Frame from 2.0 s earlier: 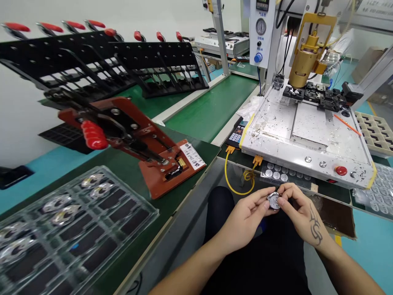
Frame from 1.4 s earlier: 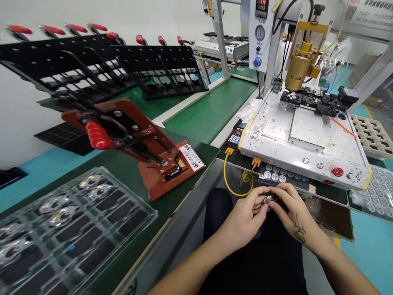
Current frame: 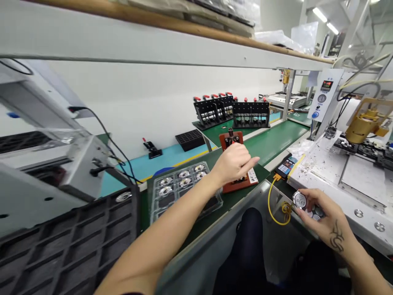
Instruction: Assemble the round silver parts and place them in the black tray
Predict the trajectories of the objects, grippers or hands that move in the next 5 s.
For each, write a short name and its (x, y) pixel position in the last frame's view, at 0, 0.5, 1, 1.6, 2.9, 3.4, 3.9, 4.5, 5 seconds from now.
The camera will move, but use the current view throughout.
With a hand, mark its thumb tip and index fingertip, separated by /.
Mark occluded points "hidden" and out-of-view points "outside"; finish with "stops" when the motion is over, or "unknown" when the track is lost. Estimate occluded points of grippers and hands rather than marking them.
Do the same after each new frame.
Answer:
round silver watch case: (299, 200) (271, 177) (262, 176) (243, 175) (238, 179) stops
round silver watch case: (238, 178) (238, 178) (238, 178) (229, 180) (85, 216) (90, 213) (90, 213) hidden hidden
round silver watch case: (201, 175) (201, 175) (201, 175) (201, 175) (201, 175) (201, 175) (213, 175) (321, 201) outside
round silver watch case: (350, 151) (350, 151) (350, 151) (350, 151) (350, 151) (350, 151) (350, 151) (350, 151) (342, 156)
red-handled toggle press lever: (236, 154) (233, 146) (227, 119) (227, 119) (233, 151) (234, 147) stops
left hand: (258, 158)/(246, 169) (258, 141)/(237, 154) (221, 156)/(220, 159) (230, 183)/(229, 180) (102, 208)/(98, 203) (197, 176)/(194, 181) (212, 175)/(211, 176) (316, 205)/(320, 209) (343, 162)/(343, 154)
right hand: (298, 207)/(299, 194) (268, 181)/(269, 172) (260, 180)/(260, 173) (243, 179)/(243, 173) (237, 172)/(231, 160) unknown

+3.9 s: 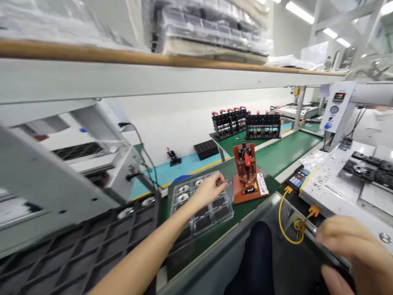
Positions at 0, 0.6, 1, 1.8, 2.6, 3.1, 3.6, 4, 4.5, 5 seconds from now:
round silver watch case: (227, 183) (343, 219) outside (362, 170) (369, 169) (369, 169) (369, 169) (369, 169) hidden hidden
round silver watch case: hidden (379, 173) (363, 168) (352, 146) (326, 194) (341, 246) (339, 247) (348, 245) (329, 235) (315, 231)
small round silver back cover: hidden hidden hidden hidden hidden hidden hidden (387, 281) (347, 255) (323, 246)
left hand: (226, 183)/(224, 183) (332, 221)/(337, 226) (362, 175)/(361, 166) (353, 156)/(353, 147) (322, 201)/(322, 189) (333, 258)/(343, 252) (332, 260)/(342, 255) (342, 259)/(349, 249) (329, 248)/(325, 233) (313, 238)/(318, 231)
right hand: (321, 260)/(319, 250) (330, 227)/(329, 209) outside (355, 174)/(358, 170) outside (358, 254)/(347, 243) (349, 261)/(339, 255) (387, 283)/(383, 281) (349, 252)/(350, 258) (328, 242)/(331, 257)

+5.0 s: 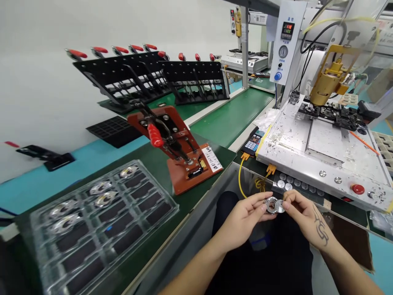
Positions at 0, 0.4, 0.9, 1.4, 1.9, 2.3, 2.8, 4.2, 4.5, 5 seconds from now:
round silver watch case: (194, 171) (194, 171) (194, 171) (194, 171) (194, 171) (194, 171) (194, 171) (21, 241) hidden hidden
round silver watch case: (271, 205) (271, 208) (270, 205) (266, 200) (253, 204) (254, 209) (270, 183) (193, 171) stops
small round silver back cover: (280, 206) (273, 207) (270, 203) (266, 199) (253, 203) (254, 209) (270, 184) (192, 171) (190, 170) (169, 185)
red-handled toggle press lever: (155, 136) (155, 136) (155, 136) (155, 136) (155, 136) (155, 136) (155, 141) (111, 80) stops
left hand: (271, 206)/(275, 194) (271, 209)/(276, 195) (274, 212)/(276, 197) (266, 211)/(263, 192) (256, 209)/(253, 208) (252, 212)/(252, 206) (185, 124)/(164, 148) (53, 241)/(60, 225) unknown
right hand: (283, 202)/(286, 211) (277, 204)/(279, 212) (276, 206)/(281, 214) (266, 206)/(267, 200) (255, 206)/(257, 202) (261, 213)/(250, 200) (268, 192)/(266, 176) (197, 173)/(191, 168) (195, 174)/(187, 169) (144, 101)/(150, 99)

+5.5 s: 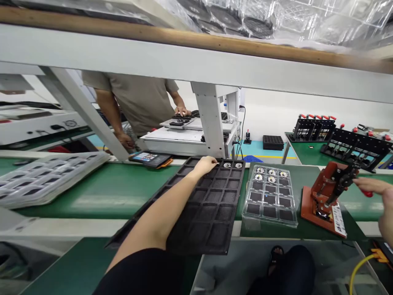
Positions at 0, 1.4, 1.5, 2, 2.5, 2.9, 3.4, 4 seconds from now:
round silver watch case: (271, 179) outside outside hidden hidden outside outside outside
left hand: (221, 161)/(219, 159) outside outside outside outside outside outside outside

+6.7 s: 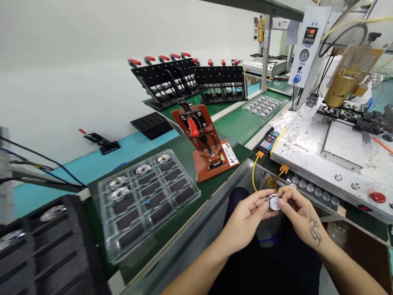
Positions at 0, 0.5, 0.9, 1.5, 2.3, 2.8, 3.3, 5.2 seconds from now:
round silver watch case: (274, 202) (273, 203) (267, 200) (262, 193) (259, 163) (235, 158) (227, 155) (213, 165)
round silver watch case: (214, 163) (214, 163) (214, 163) (214, 163) (214, 163) (214, 163) hidden outside
small round silver back cover: (275, 202) (274, 202) (269, 198) (262, 192) (259, 162) (236, 158) (228, 155) hidden
red-handled toggle press lever: (193, 128) (193, 128) (193, 128) (193, 128) (178, 129) (194, 128) stops
left hand: (273, 203)/(277, 192) (275, 207)/(278, 193) (268, 205)/(272, 186) (265, 195)/(262, 196) (222, 119)/(201, 136) (190, 143)/(191, 149) unknown
right hand: (279, 200)/(281, 208) (277, 201)/(282, 208) (271, 202)/(266, 200) (265, 196)/(263, 185) (256, 169)/(254, 156) (235, 163)/(231, 155) (226, 159)/(225, 154) (219, 168)/(209, 164)

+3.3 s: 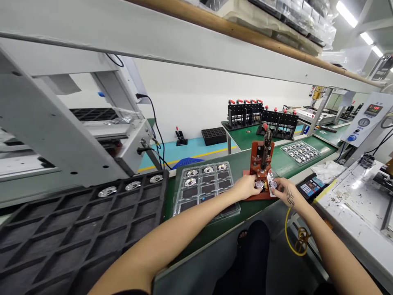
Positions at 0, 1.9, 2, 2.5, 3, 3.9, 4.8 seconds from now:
round silver watch case: (273, 185) (258, 189) stops
round silver watch case: hidden hidden hidden hidden outside (392, 198) (391, 199)
round silver watch case: (190, 182) (190, 182) (190, 182) (192, 179) (329, 225) outside (388, 197)
right hand: (271, 189)/(270, 183) (286, 198)/(274, 191) (282, 210)/(270, 202) (315, 240)/(305, 231) (324, 237)/(324, 212) outside outside

